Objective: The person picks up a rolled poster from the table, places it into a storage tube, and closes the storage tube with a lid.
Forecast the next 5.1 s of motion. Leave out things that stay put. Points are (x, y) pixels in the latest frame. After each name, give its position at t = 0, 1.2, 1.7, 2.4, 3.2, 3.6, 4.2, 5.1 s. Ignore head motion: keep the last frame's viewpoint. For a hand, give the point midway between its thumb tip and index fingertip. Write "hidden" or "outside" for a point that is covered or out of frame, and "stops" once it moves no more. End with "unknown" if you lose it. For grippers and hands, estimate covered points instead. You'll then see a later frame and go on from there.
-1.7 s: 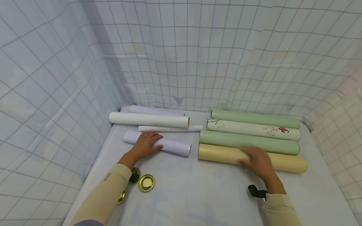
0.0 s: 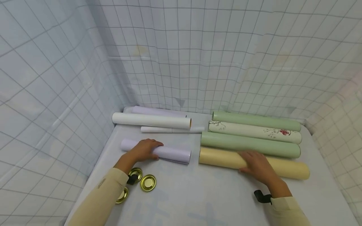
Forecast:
lavender rolled poster: (156, 151) (160, 155) (162, 156) (167, 156) (168, 156) (170, 156) (174, 156) (178, 157)
yellow storage tube: (253, 163) (256, 167) (256, 167) (252, 167) (251, 168) (251, 168) (248, 168) (245, 168)
left hand: (155, 152) (159, 156) (161, 156) (166, 156) (169, 157) (172, 157) (177, 158) (178, 158)
right hand: (232, 161) (235, 166) (235, 167) (233, 167) (230, 167) (229, 167) (226, 167) (224, 167)

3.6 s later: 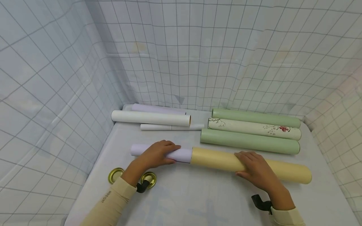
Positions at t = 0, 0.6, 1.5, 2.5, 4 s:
lavender rolled poster: (170, 154) (174, 154) (178, 155) (176, 153) (178, 160)
yellow storage tube: (251, 165) (248, 165) (245, 165) (250, 166) (243, 167)
left hand: (172, 155) (177, 155) (178, 156) (146, 150) (172, 160)

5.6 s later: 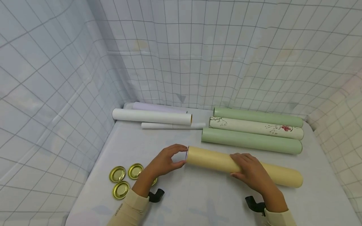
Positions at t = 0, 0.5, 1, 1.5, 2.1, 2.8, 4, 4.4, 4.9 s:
gold metal lid: (155, 181) (155, 181) (155, 181) (155, 181) (150, 177) (150, 179) (162, 164) (173, 158) (181, 158)
left hand: (181, 157) (180, 158) (163, 161) (152, 166) (153, 175) (151, 180) (162, 164) (170, 158) (176, 157)

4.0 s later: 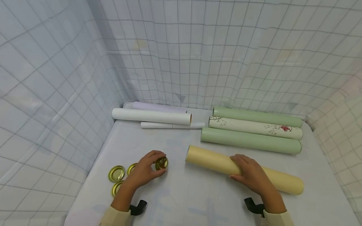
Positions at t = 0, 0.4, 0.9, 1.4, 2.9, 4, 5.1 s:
yellow storage tube: (244, 169) (241, 171) (240, 172) (238, 173) (236, 173) (244, 170) (255, 162)
gold metal lid: (161, 164) (172, 158) (179, 158) (179, 159) (178, 163) (186, 162) (201, 156)
left hand: (161, 163) (170, 157) (175, 157) (175, 157) (174, 162) (171, 160) (159, 162)
right hand: (224, 168) (221, 169) (219, 171) (219, 172) (217, 173) (224, 170) (236, 161)

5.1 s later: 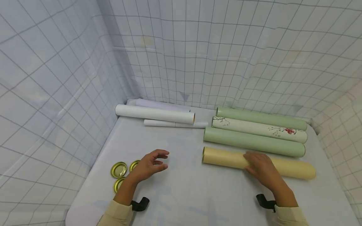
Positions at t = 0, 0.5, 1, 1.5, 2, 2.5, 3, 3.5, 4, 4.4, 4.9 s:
thin white rolled poster: (176, 124) (176, 124) (176, 124) (176, 124) (175, 125) (176, 124) (175, 126) (173, 128) (173, 128) (170, 131) (166, 131)
left hand: (162, 160) (158, 160) (153, 150) (158, 132) (165, 125) (168, 123) (168, 126) (167, 128) (167, 128) (163, 130) (160, 131)
right hand: (239, 162) (240, 159) (244, 146) (242, 136) (238, 136) (239, 135) (237, 135) (235, 136) (232, 139) (232, 140) (236, 139)

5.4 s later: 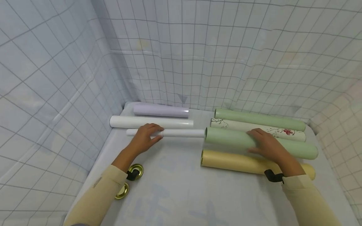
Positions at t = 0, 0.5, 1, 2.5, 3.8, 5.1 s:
thin white rolled poster: (165, 133) (164, 140) (163, 144) (184, 153) (192, 152) (182, 156)
green storage tube: (260, 143) (268, 150) (269, 158) (258, 165) (263, 165) (256, 165)
left hand: (158, 134) (157, 141) (156, 146) (174, 153) (153, 149) (173, 157)
right hand: (241, 142) (247, 151) (247, 158) (236, 164) (241, 164) (233, 165)

